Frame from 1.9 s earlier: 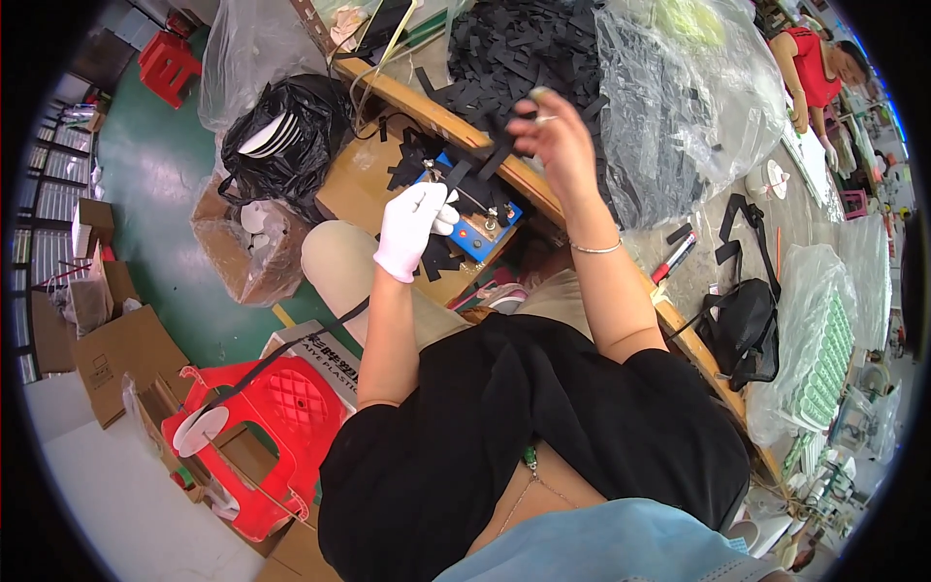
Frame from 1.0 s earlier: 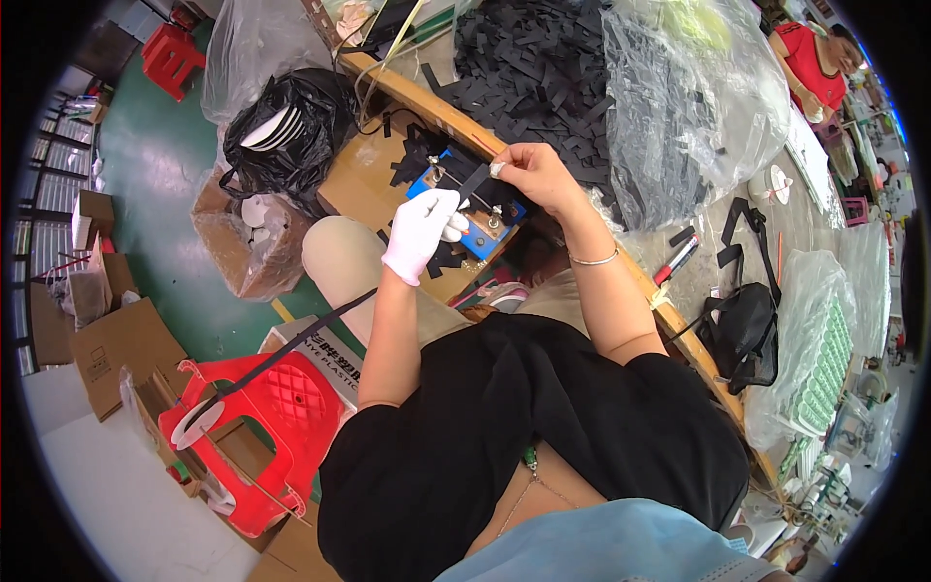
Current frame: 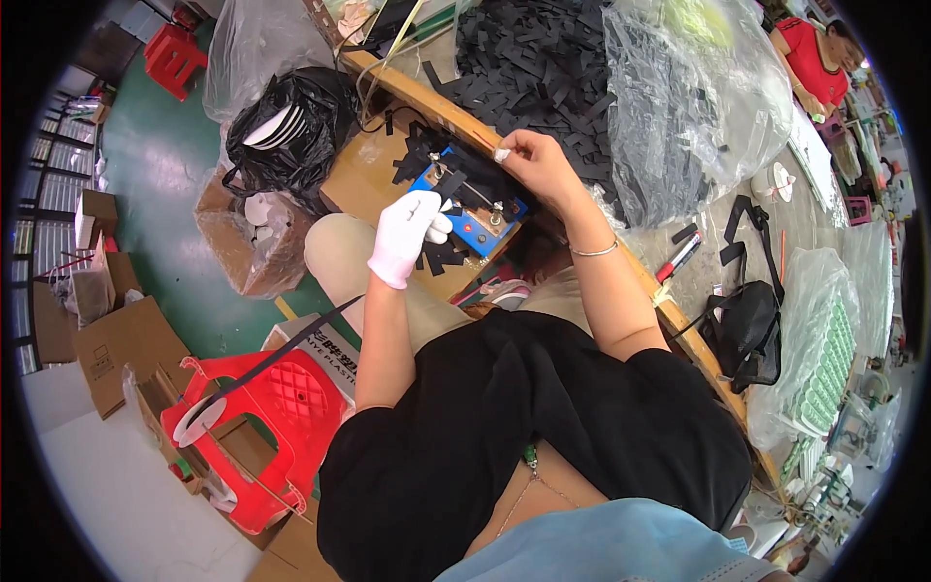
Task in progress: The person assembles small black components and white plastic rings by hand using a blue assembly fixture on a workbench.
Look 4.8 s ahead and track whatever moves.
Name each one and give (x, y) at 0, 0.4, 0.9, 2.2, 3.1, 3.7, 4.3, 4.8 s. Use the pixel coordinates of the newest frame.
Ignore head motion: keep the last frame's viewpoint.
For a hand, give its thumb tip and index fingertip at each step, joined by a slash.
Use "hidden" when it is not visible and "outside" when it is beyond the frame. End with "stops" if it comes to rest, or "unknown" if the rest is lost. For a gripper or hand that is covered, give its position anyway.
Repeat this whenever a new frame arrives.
long black ribbon: (449, 186) (468, 176) (454, 189) (388, 259) (387, 271) stops
short black ribbon strip: hidden hidden (476, 167) (574, 149) hidden hidden hidden hidden
left hand: (433, 199)/(446, 209) (449, 189)/(459, 199) (443, 203)/(450, 217) (387, 223)/(401, 227) (386, 235)/(398, 236) stops
right hand: (497, 157)/(500, 159) (489, 164)/(488, 167) (502, 156)/(507, 156) (573, 123)/(570, 111) (547, 79)/(551, 84) (546, 59)/(557, 46) (579, 156)/(567, 154) (517, 210)/(504, 196)

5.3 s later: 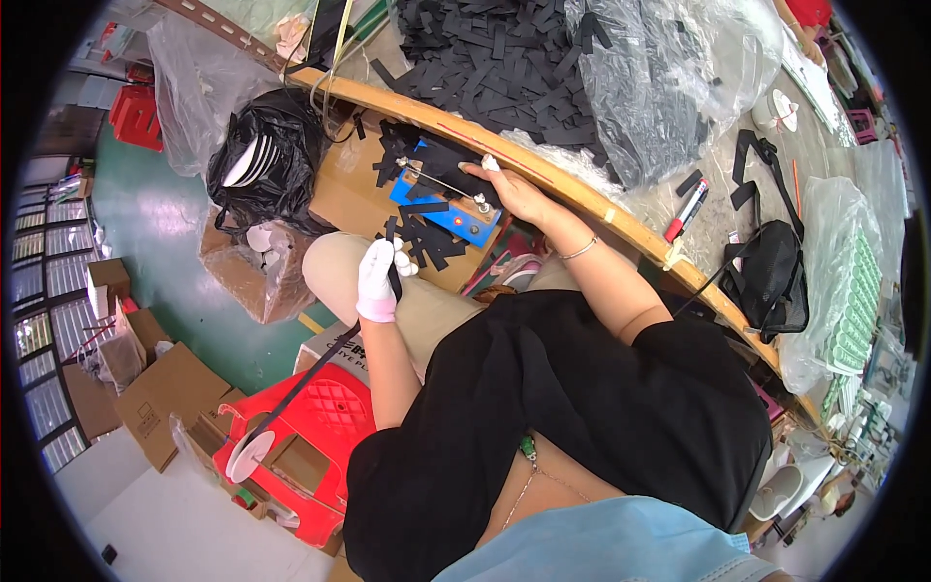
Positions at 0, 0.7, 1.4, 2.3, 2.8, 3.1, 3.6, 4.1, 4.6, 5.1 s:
long black ribbon: (394, 279) (396, 280) (378, 295) (374, 297) (376, 293) stops
large clear plastic bag: (672, 76) (672, 76) (672, 76) (672, 76) (672, 76) (676, 57) (714, 112) (732, 92) stops
steel ruler: hidden hidden hidden hidden hidden hidden (642, 76) (641, 61) (662, 83) (683, 144)
bunch of cut black ribbon strips: (451, 164) (479, 159) (530, 13) hidden hidden hidden hidden hidden hidden hidden
short black ribbon strip: (592, 32) (592, 32) (592, 32) outside hidden hidden hidden hidden hidden hidden
left hand: (386, 247)/(398, 244) (386, 244)/(401, 244) (351, 269)/(363, 266) (347, 274)/(359, 266) unknown
right hand: (489, 164)/(467, 170) (529, 149)/(496, 149) (516, 24)/outside outside (518, 19)/(517, 13) (579, 49)/(589, 41) (731, 124)/(736, 130) (663, 103)/(673, 89) (685, 110)/(693, 87) (701, 163)/(706, 149)

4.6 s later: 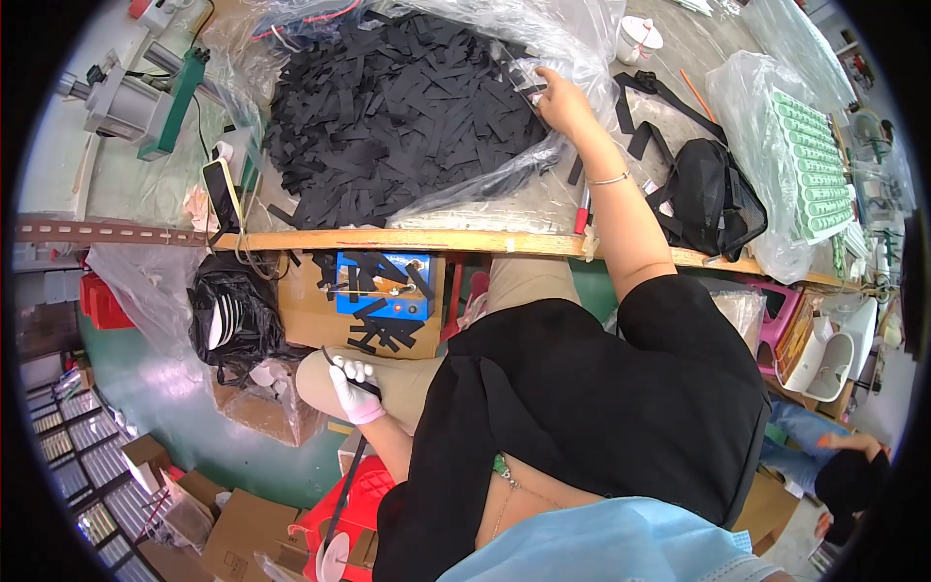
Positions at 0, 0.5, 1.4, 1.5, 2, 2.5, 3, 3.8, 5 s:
long black ribbon: (365, 387) (365, 388) (367, 389) (367, 387) (367, 387) (366, 386) (373, 321) (379, 287) (367, 295)
large clear plastic bag: (567, 58) (567, 65) (550, 60) (544, 62) (406, 104) stops
steel ruler: (518, 80) (564, 125) (558, 111) (556, 115) (503, 165) stops
left hand: (332, 371)/(340, 365) (333, 372)/(342, 367) (336, 372)/(342, 362) (337, 370)/(343, 361) (338, 369)/(346, 362) (339, 370)/(349, 358) (380, 338)/(389, 333) (376, 321)/(389, 320) (364, 315)/(379, 312)
right hand: (545, 97)/(543, 69) (586, 136)/(585, 119) (560, 131)/(580, 104) (561, 135)/(579, 108) (484, 193)/(471, 177) (459, 213)/(446, 212) (411, 281)/(407, 276) (392, 244)/(392, 240) (377, 257)/(380, 253)

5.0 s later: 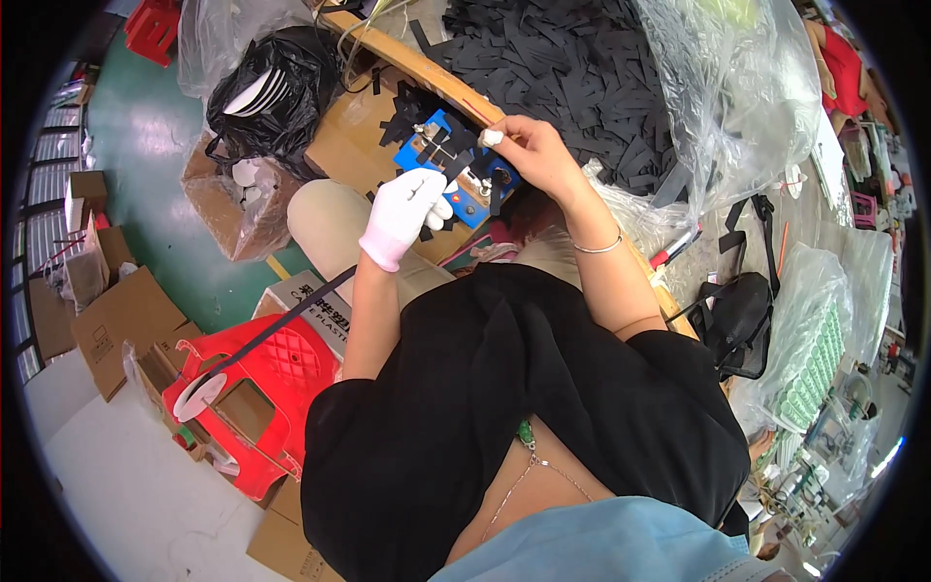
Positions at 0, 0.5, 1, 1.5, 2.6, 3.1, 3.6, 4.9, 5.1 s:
long black ribbon: (455, 166) (459, 160) (442, 170) (463, 155) (456, 158) (465, 152) (435, 167) (460, 152) (464, 153)
left hand: (440, 181)/(451, 189) (432, 182)/(440, 193) (429, 178)/(436, 191) (444, 165)/(455, 175) (437, 170)/(447, 178) (442, 173)/(448, 186) (427, 175)/(434, 190) (444, 166)/(453, 173) (449, 163)/(458, 173)
right hand: (490, 141)/(492, 140) (505, 132)/(508, 130) (503, 131)/(508, 129) (486, 144)/(486, 149) (492, 133)/(493, 135) (498, 134)/(503, 131) (500, 130)/(504, 126) (491, 142)/(489, 142) (486, 150)/(485, 150)

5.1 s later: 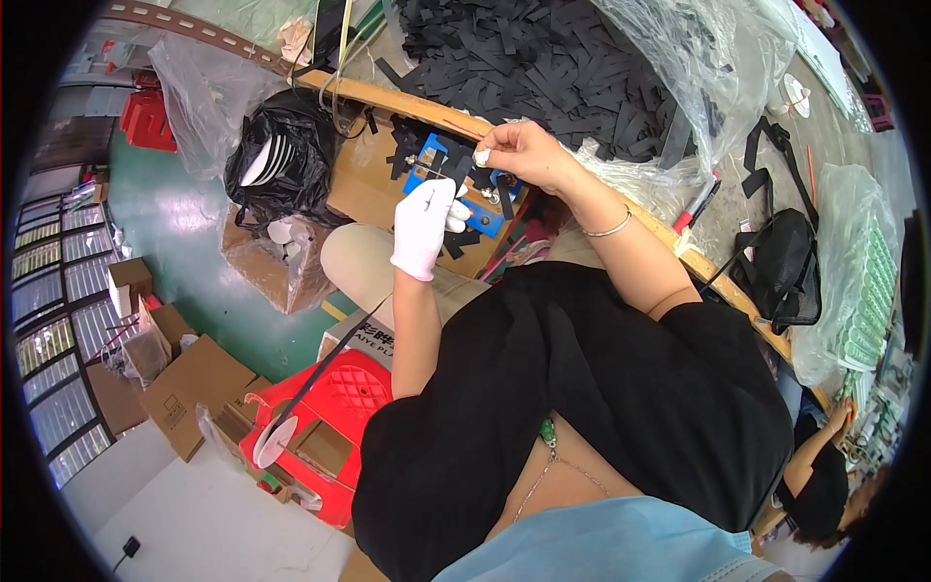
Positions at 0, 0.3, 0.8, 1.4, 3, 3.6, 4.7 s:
long black ribbon: (460, 170) (460, 173) (450, 188) (460, 169) (456, 173) (434, 192) (456, 175)
left hand: (447, 184)/(460, 190) (444, 195)/(456, 204) (441, 197)/(451, 210) (443, 182)/(455, 187) (437, 197)/(448, 206) (424, 203)/(437, 211) (434, 201)/(445, 210)
right hand: (479, 161)/(479, 161) (494, 145)/(497, 142) (493, 139)/(498, 137) (475, 162)/(475, 162) (490, 139)/(494, 138) (486, 139)/(490, 132) (492, 143)/(498, 140)

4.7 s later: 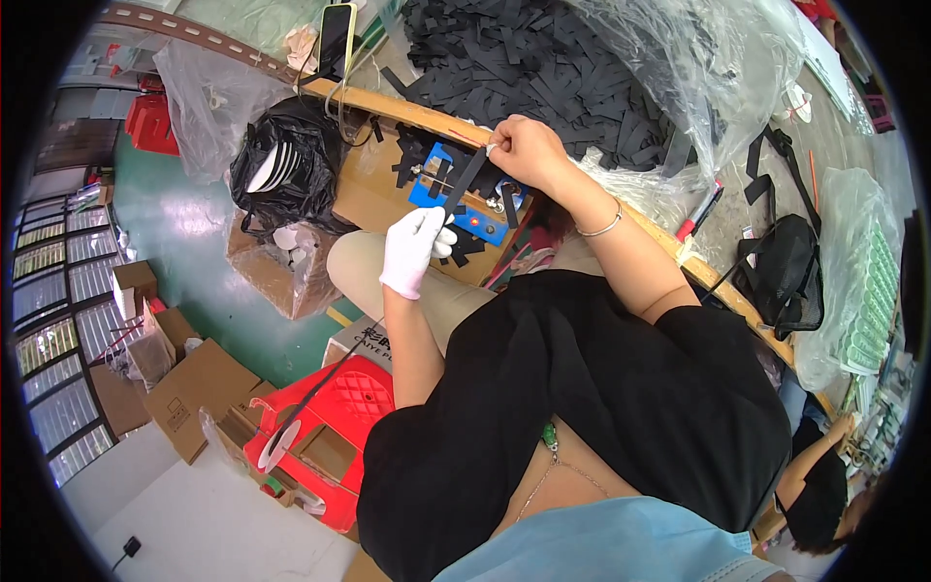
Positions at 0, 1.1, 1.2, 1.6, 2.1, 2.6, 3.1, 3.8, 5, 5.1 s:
long black ribbon: (461, 185) (459, 179) (463, 179) (451, 195) (431, 203) (454, 180) (464, 179) (445, 201) (458, 183) (454, 186)
short black ribbon strip: hidden hidden hidden (472, 165) (487, 138) hidden hidden hidden hidden hidden
left hand: (439, 210)/(450, 219) (443, 195)/(453, 199) (442, 202)/(450, 206) (440, 208)/(449, 219) (420, 215)/(434, 217) (440, 197)/(451, 194) (446, 198)/(456, 200) (434, 210)/(446, 219) stops
right hand: (497, 153)/(502, 150) (484, 166)/(487, 165) (493, 158)/(497, 155) (497, 149)/(501, 147) (510, 122)/(512, 104) (517, 114)/(508, 111) (485, 161)/(488, 159) (492, 156)/(493, 142) (494, 153)/(496, 149) (494, 150)/(497, 148)

